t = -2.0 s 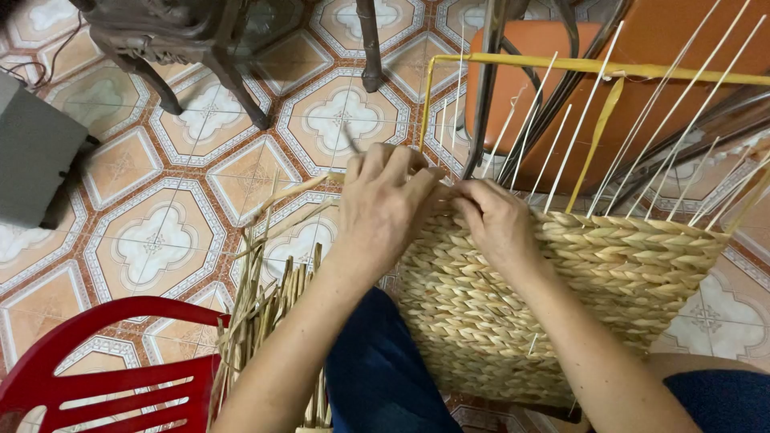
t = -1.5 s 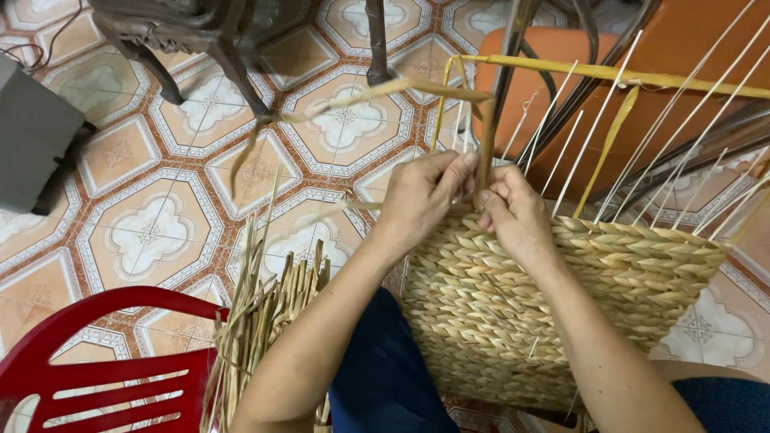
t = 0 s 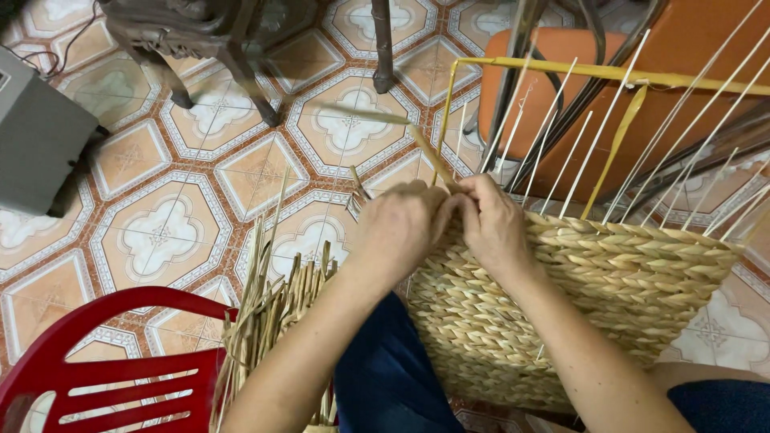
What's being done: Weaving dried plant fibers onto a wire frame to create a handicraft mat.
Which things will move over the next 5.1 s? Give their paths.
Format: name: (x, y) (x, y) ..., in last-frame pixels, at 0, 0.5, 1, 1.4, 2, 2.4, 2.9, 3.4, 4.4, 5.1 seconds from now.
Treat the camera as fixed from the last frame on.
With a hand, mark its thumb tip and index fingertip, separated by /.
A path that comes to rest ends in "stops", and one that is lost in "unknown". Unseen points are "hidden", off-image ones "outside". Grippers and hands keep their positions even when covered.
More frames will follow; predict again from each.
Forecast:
woven fiber mat on yellow wire frame: (563, 267) (566, 266) (565, 266) (566, 265) (582, 264) stops
long dried fiber strand: (409, 130) (381, 120) (289, 207) (411, 206) (454, 105) (462, 68) (410, 135) (333, 191) (344, 166) (490, 104)
short dried fiber strand: hidden hidden hidden hidden (336, 303) (401, 244) (401, 244) (401, 244) hidden (365, 195)
left hand: (457, 201)/(437, 203) (458, 207)/(455, 178) (451, 243)/(421, 205) (426, 213)/(409, 205) (441, 162)/(455, 160) (426, 162)/(440, 171) (381, 167)/(396, 174) (332, 199)/(338, 202) (414, 188)/(417, 188) (425, 187)/(442, 193)
right hand: (461, 195)/(462, 193) (465, 199)/(459, 200) (462, 189)/(462, 179) (428, 216)/(428, 200) (459, 178)/(470, 176) (447, 196)/(450, 205) (527, 172)/(512, 168) (464, 185)/(460, 170) (410, 188)/(411, 180) (451, 177)/(451, 152)

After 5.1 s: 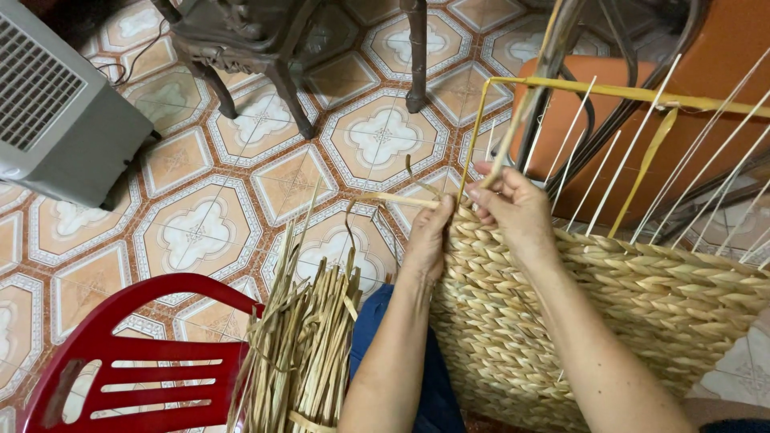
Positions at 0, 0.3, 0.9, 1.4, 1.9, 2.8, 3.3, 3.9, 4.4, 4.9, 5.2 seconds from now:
long dried fiber strand: (515, 126) (563, 195) (559, 283) (510, 225) (627, 309) (513, 243) (514, 273) (538, 296) (498, 252) (512, 221) (597, 179)
short dried fiber strand: (397, 200) (406, 198) (463, 298) (465, 312) (473, 320) (639, 129) (541, 105) (556, 220) (550, 220) (683, 225) (689, 225)
left hand: (449, 201)/(465, 207) (446, 203)/(446, 195) (463, 214)/(468, 204) (472, 203)/(467, 201) (483, 214)/(476, 216) (483, 207)/(481, 207) (478, 201)/(477, 200) (502, 209)/(495, 214) (496, 209)/(491, 198) (502, 222)/(498, 220) (497, 208)/(482, 205)
right hand: (475, 192)/(475, 169) (507, 217)/(504, 212) (475, 263)/(465, 256) (494, 211)/(490, 207) (502, 238)/(510, 229) (505, 212)/(499, 189) (486, 213)/(491, 206) (543, 237)/(555, 227) (504, 264)/(534, 218) (516, 231)/(519, 222) (531, 240)/(539, 218)

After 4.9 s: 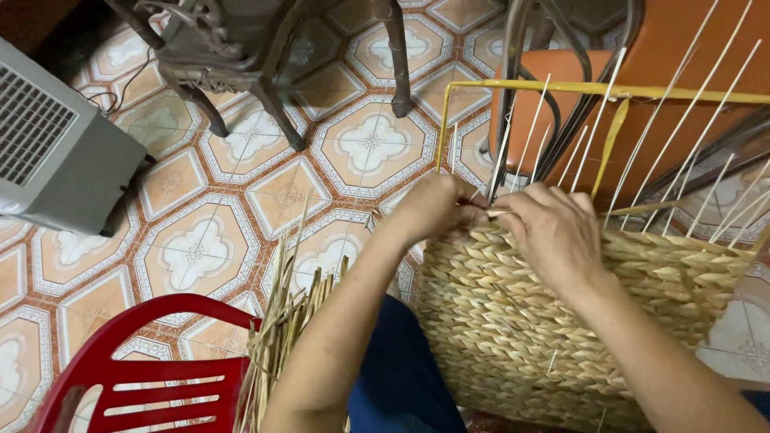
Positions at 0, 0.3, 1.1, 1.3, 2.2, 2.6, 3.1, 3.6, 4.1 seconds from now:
woven fiber mat on yellow wire frame: (577, 271) (579, 269) (574, 270) (570, 273) (557, 266) (562, 270) stops
long dried fiber strand: (496, 214) (574, 166) (577, 210) (506, 226) (567, 245) (554, 247) (539, 249) (525, 251) (525, 233)
short dried fiber strand: (644, 208) (647, 209) (501, 253) (498, 265) (484, 238) (591, 168) (502, 233) (518, 231) hidden
left hand: (486, 215)/(482, 213) (479, 202)/(464, 200) (478, 197)/(479, 203) (481, 218)/(484, 208) (469, 195)/(471, 185) (491, 211)/(482, 208) (491, 211)/(486, 212) (485, 208)/(485, 202) (506, 228)/(506, 223)
right hand: (500, 223)/(502, 214) (516, 231)/(522, 209) (523, 204)/(513, 203) (521, 235)/(509, 221) (493, 268)/(501, 258) (516, 207)/(520, 198) (503, 219)/(500, 213) (539, 242)/(557, 243) (542, 243)/(546, 236)

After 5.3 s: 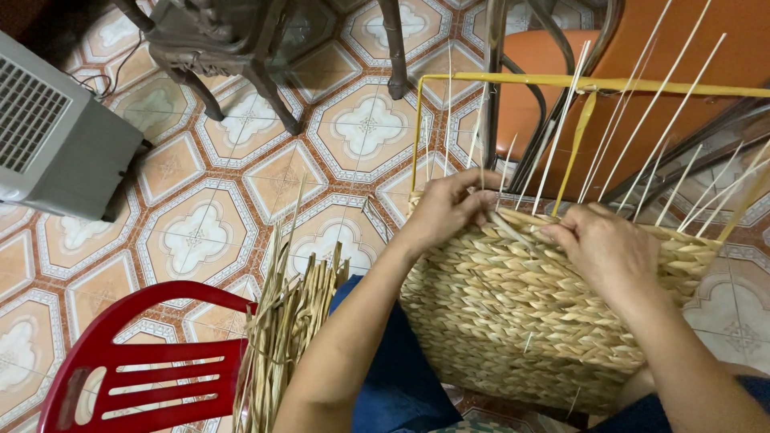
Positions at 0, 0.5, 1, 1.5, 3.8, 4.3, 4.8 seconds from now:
woven fiber mat on yellow wire frame: (547, 257) (549, 256) (548, 252) (525, 259) (543, 257) stops
long dried fiber strand: (535, 221) (560, 237) (570, 225) (551, 237) hidden hidden hidden
wide dried fiber strand: hidden hidden hidden hidden (735, 351) (647, 288) (659, 306)
left hand: (493, 195)/(500, 188) (418, 192)/(428, 190) (393, 225)/(389, 206) (294, 316)/(281, 318) (496, 216)/(491, 211) (486, 229)/(478, 229) (491, 208)/(494, 199)
right hand: (545, 237)/(572, 243) (574, 245)/(594, 246) (604, 244)/(610, 249) (582, 258)/(584, 255) (704, 264)/(691, 251) (504, 225)/(506, 214) (528, 253)/(539, 237)

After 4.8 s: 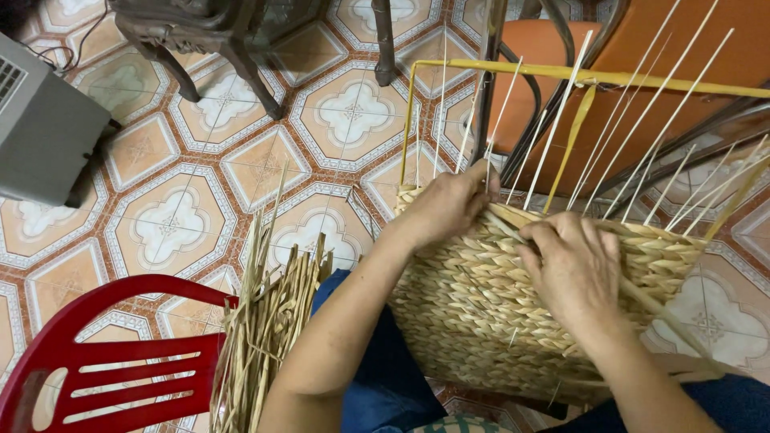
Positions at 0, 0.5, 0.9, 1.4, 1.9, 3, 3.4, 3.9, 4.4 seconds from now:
wide dried fiber strand: (650, 303) (661, 327) (538, 242) (536, 239) (584, 200) (570, 226) (643, 257) (593, 235) (656, 300)
left hand: (486, 202)/(489, 193) (495, 203)/(491, 208) (501, 196)/(496, 205) (484, 185)/(486, 181) (526, 205)/(518, 205) (533, 193)/(537, 200) (531, 196)/(531, 183) (548, 207)/(534, 212) (542, 205)/(526, 207)
right hand: (520, 248)/(532, 232) (519, 210)/(518, 194) (544, 211)/(546, 182) (554, 227)/(568, 225) (567, 220)/(579, 209) (588, 240)/(596, 237) (541, 264)/(555, 259) (593, 219)/(605, 216) (560, 214)/(556, 204)

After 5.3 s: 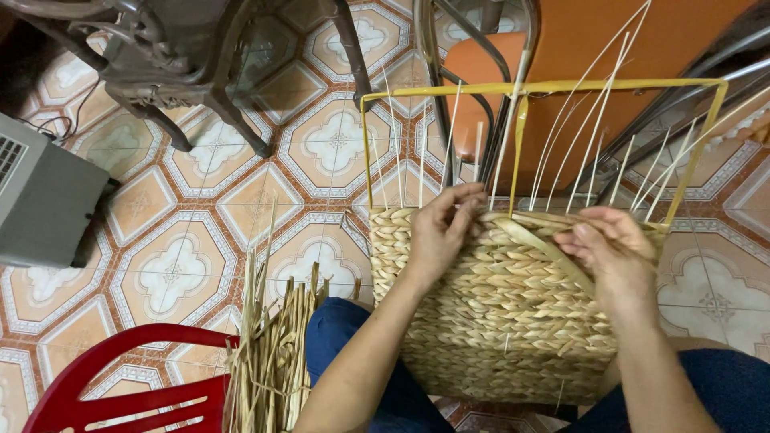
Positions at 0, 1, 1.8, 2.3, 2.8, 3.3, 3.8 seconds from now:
woven fiber mat on yellow wire frame: (511, 256) (512, 265) (503, 259) (505, 260) (507, 260) (502, 262) (494, 260)
wide dried fiber strand: (553, 253) (623, 167) (590, 229) (708, 268) (669, 280) (693, 323) (667, 310)
left hand: (478, 206)/(486, 188) (514, 213)/(515, 220) (520, 204)/(521, 203) (534, 217)/(524, 218) (528, 219)/(524, 220) (533, 228)/(527, 233) (486, 224)/(497, 210)
right hand: (580, 223)/(576, 217) (554, 194)/(544, 193) (581, 238)/(593, 225) (560, 233)/(561, 215) (558, 203)/(550, 192) (547, 240)/(550, 219) (546, 229)/(552, 228)

